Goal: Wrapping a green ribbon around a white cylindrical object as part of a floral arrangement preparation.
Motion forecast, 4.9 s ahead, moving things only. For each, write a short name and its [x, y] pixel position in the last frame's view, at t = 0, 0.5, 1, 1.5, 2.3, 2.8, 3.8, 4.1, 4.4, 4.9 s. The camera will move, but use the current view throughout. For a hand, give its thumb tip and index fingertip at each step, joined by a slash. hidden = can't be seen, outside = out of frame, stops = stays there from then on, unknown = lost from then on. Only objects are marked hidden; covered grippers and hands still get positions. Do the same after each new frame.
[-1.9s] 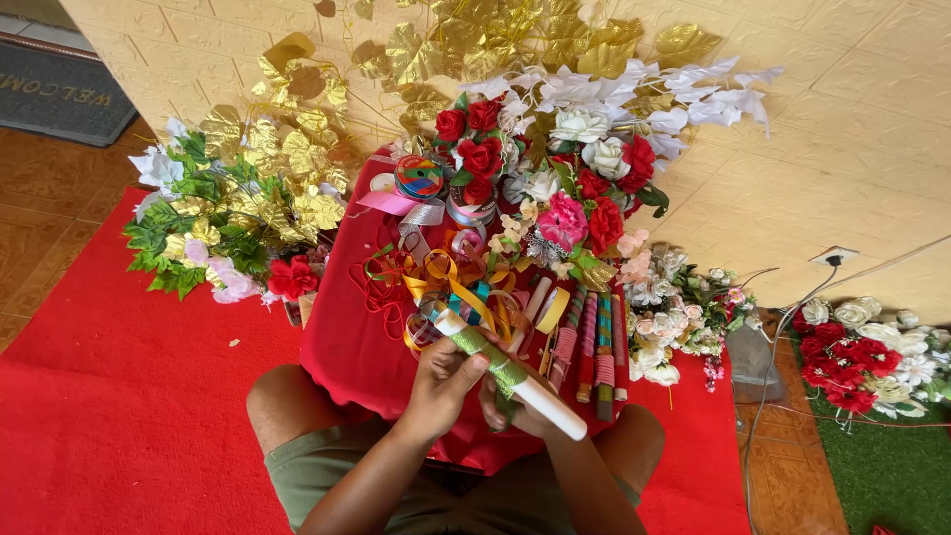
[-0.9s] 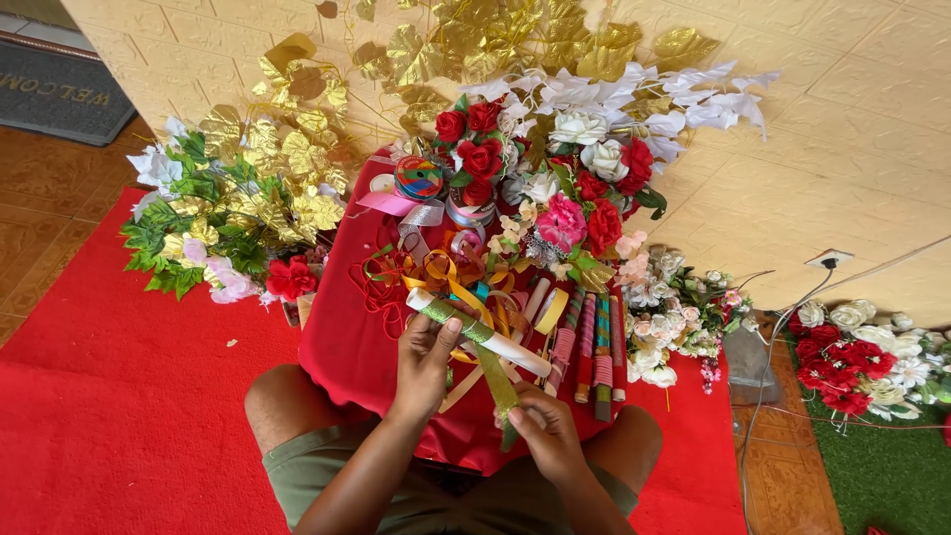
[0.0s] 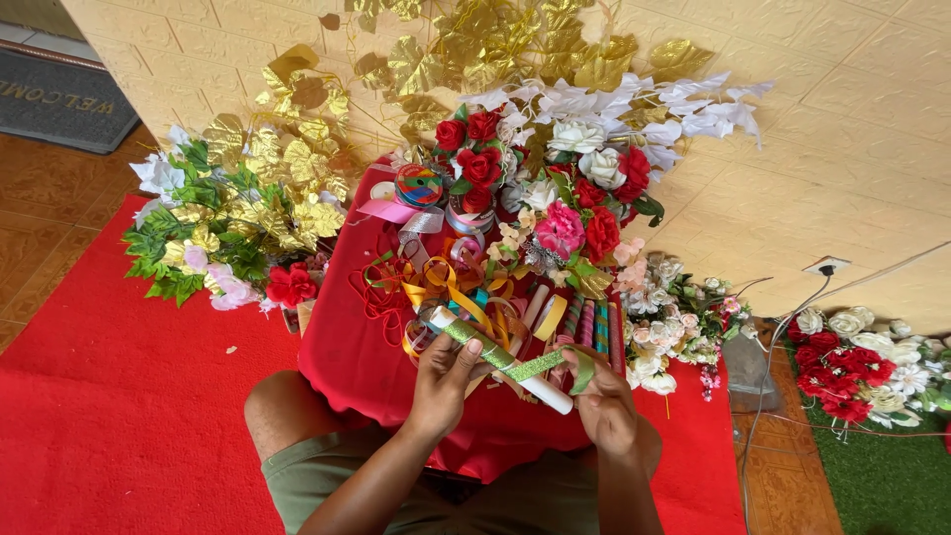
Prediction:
green ribbon: [502, 358] [494, 358] [494, 358] [494, 365] [495, 366] [493, 366] [485, 358] [481, 354] stops
left hand: [477, 346]/[482, 342] [471, 354]/[482, 337] [508, 395]/[508, 357] [510, 388]/[508, 363] [504, 379]/[509, 365] [513, 391]/[508, 362] [516, 383]/[513, 357] [511, 378]/[508, 353] [515, 380]/[510, 353] [513, 382]/[513, 342]
right hand: [589, 397]/[569, 353] [539, 389]/[533, 343] [537, 399]/[548, 347] [529, 404]/[544, 353] [530, 411]/[546, 357] [528, 408]/[544, 355] [544, 413]/[560, 364] [545, 401]/[550, 364] [550, 401]/[544, 373] [548, 395]/[528, 381]

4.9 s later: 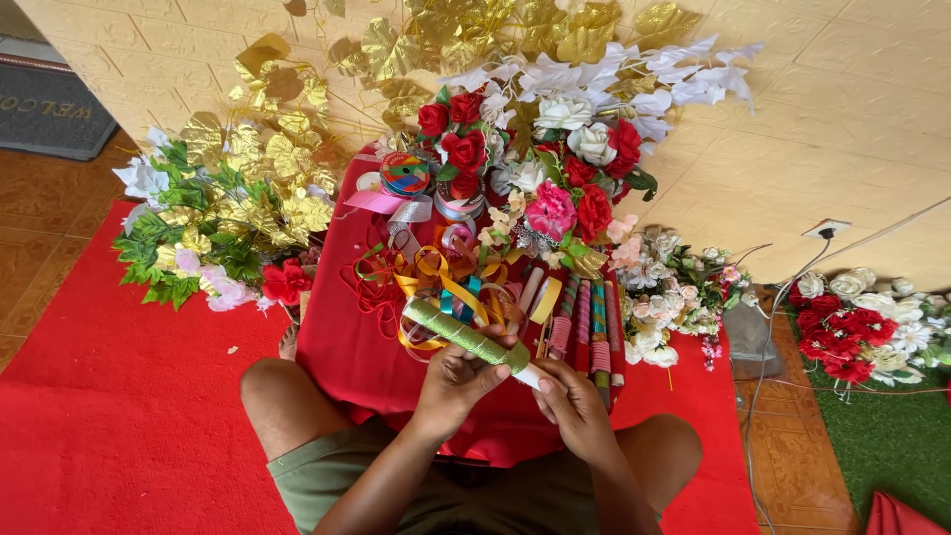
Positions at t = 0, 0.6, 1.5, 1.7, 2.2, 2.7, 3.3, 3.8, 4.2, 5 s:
white cylindrical tube: [475, 343] [473, 355] [471, 355] [468, 356] [466, 356] [459, 351] [456, 354] [458, 347] stops
left hand: [506, 371]/[503, 332] [505, 375]/[496, 336] [506, 381]/[498, 342] [510, 380]/[499, 347] [507, 385]/[499, 347] [507, 384]/[508, 364] [508, 389]/[507, 350] stops
right hand: [542, 382]/[522, 369] [548, 379]/[532, 361] [526, 391]/[532, 368] [523, 395]/[532, 374] [542, 383]/[521, 382] [529, 396]/[531, 372] [538, 394]/[524, 385] [525, 400]/[528, 372] [521, 400]/[531, 374] [518, 393]/[522, 382]

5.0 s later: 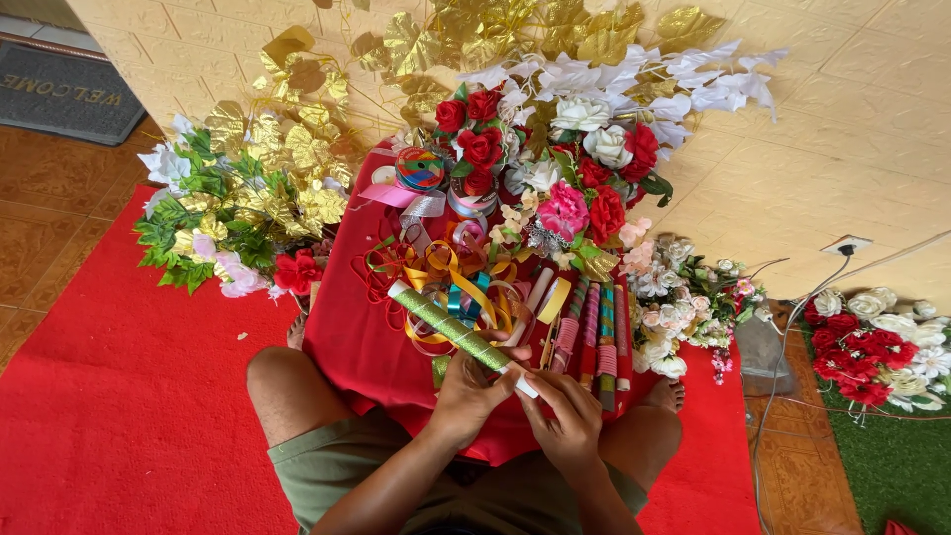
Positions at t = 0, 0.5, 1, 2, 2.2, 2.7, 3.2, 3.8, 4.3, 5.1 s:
white cylindrical tube: [462, 339] [463, 336] [470, 331] [485, 320] [489, 318] [480, 330] [479, 330] [478, 326] [485, 333] [468, 337]
green ribbon: [458, 334] [459, 333] [464, 326] [485, 313] [489, 312] [480, 325] [478, 327] [478, 326] [485, 331] [466, 335]
left hand: [517, 371]/[510, 339] [518, 373]/[508, 336] [511, 370]/[511, 340] [483, 345]/[488, 335] [473, 329]/[481, 317] [465, 298]/[472, 280] [458, 276]/[461, 275] [448, 279]/[455, 276] [448, 284]/[460, 283] [422, 310]/[429, 294]
right hand: [521, 389]/[526, 377] [522, 389]/[527, 370] [521, 388]/[529, 369] [494, 381]/[480, 371] [489, 377]/[477, 367] [488, 385]/[476, 366] [502, 378]/[484, 381] [508, 372]/[493, 367] [513, 370]/[494, 366] [506, 373]/[494, 363]

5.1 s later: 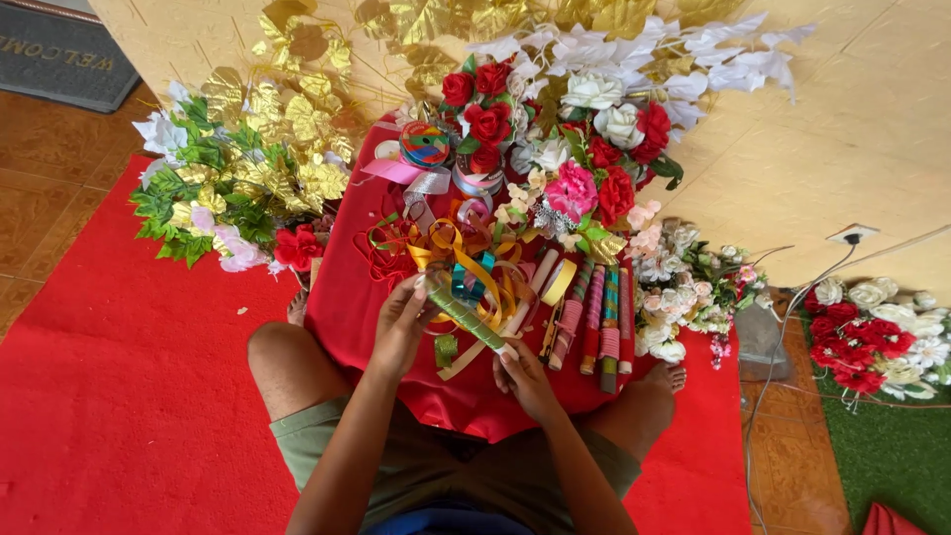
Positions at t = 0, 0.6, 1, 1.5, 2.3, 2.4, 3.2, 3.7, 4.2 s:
white cylindrical tube: [467, 317] [455, 331] [451, 333] [450, 333] [483, 263] [487, 251] [378, 222] [423, 232] [468, 212]
green ribbon: [465, 315] [451, 330] [447, 332] [450, 333] [482, 260] [484, 247] [375, 215] [423, 224] [469, 205]
left hand: [421, 289]/[428, 273] [398, 318]/[402, 298] [396, 323]/[398, 300] [397, 314]/[400, 303] [431, 222]/[441, 210] [442, 211]/[459, 195] [365, 198]/[391, 199] [436, 210]/[443, 212] [485, 200]/[487, 198]
right hand: [504, 354]/[493, 344] [502, 353]/[505, 331] [496, 357]/[500, 336] [499, 357]/[497, 340] [535, 297]/[518, 301] [535, 285]/[515, 283] [464, 268]/[466, 250] [510, 255]/[504, 247] [528, 259]/[525, 250]

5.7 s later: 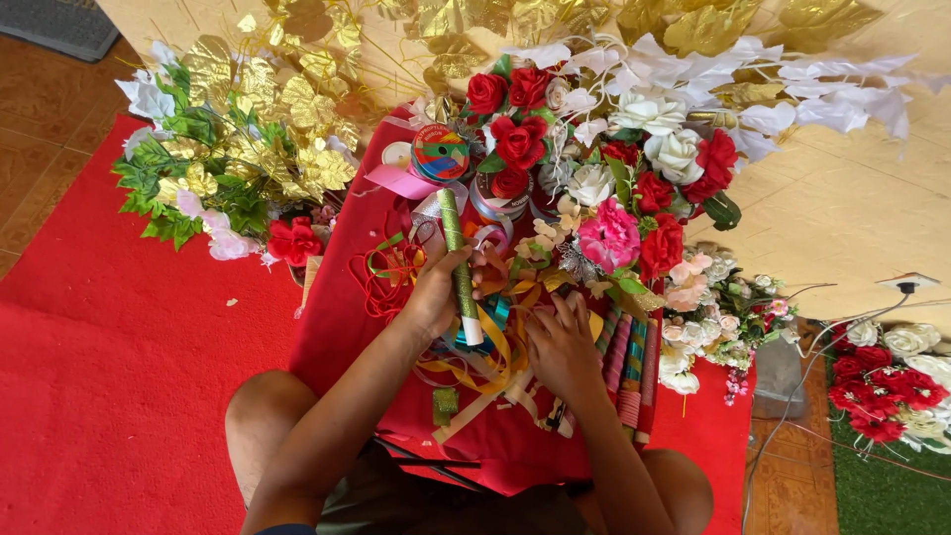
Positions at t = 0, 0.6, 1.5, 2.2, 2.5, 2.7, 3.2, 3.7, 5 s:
white cylindrical tube: [459, 266] [480, 279] [507, 306] [450, 261] [448, 274] [453, 292] [460, 296] [468, 294] [381, 229]
green ribbon: [458, 259] [482, 269] [510, 299] [453, 252] [457, 264] [467, 280] [475, 285] [482, 284] [378, 220]
teal ribbon: [481, 327] [481, 327] [481, 327] [481, 327] [481, 327] [481, 327] [481, 327] [484, 323] [514, 276]
cream satin ribbon: hidden [534, 292] [566, 302] [533, 294] stops
left hand: [469, 250]/[476, 244] [504, 274]/[503, 261] [528, 317]/[537, 295] [475, 271]/[473, 250] [475, 283]/[473, 272] [479, 313]/[475, 293] [480, 315]/[473, 303] [484, 320]/[479, 296] [403, 241]/[402, 209]
right hand: [527, 334]/[527, 326] [561, 318]/[561, 288] [574, 327]/[592, 289] [545, 326]/[542, 304] [516, 358]/[513, 346] [499, 371]/[493, 346] [487, 400]/[495, 404] [495, 361]/[485, 333] [632, 327]/[640, 315]

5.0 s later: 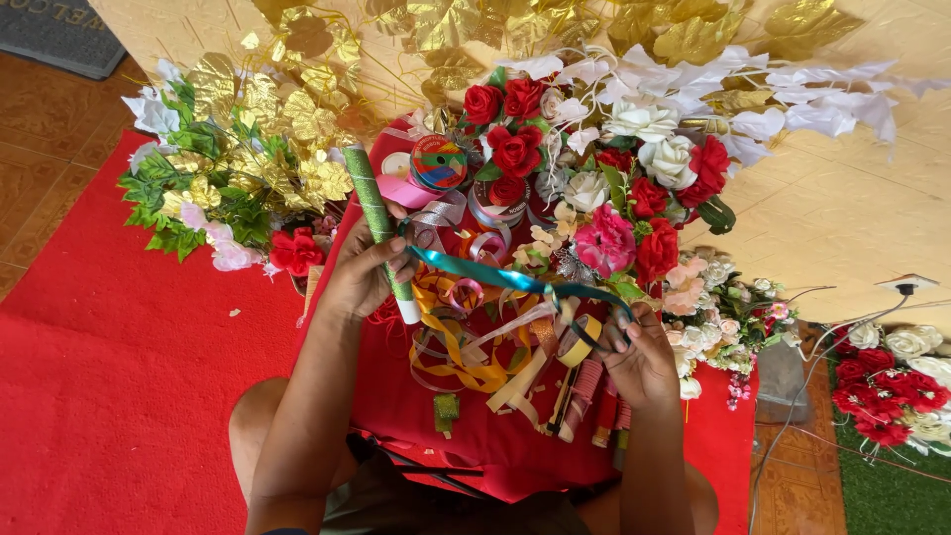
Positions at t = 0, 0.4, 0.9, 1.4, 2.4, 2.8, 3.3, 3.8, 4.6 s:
white cylindrical tube: [382, 235] [371, 228] [387, 228] [523, 325] [531, 347] [531, 356] [527, 351] [456, 268] [427, 269]
green ribbon: [379, 226] [367, 219] [382, 219] [528, 316] [541, 340] [539, 351] [530, 348] [457, 260] [430, 261]
teal ribbon: [513, 279] [512, 273] [485, 286] [567, 322] [589, 376] [582, 374] [590, 373] [600, 376] [528, 361]
left hand: [403, 246]/[402, 215] [392, 235]/[389, 205] [409, 230]/[412, 207] [549, 348]/[559, 298] [553, 353]/[563, 338] [555, 365]/[560, 326] [550, 350]/[563, 331] [468, 255]/[477, 253] [446, 263]/[447, 255]
right hand: [629, 328]/[637, 316] [617, 328]/[621, 316] [578, 334]/[577, 307] [555, 360]/[561, 339] [622, 348]/[623, 340] [611, 353]/[613, 353] [608, 352]/[604, 348] [661, 355]/[663, 348] [540, 352]/[543, 344]

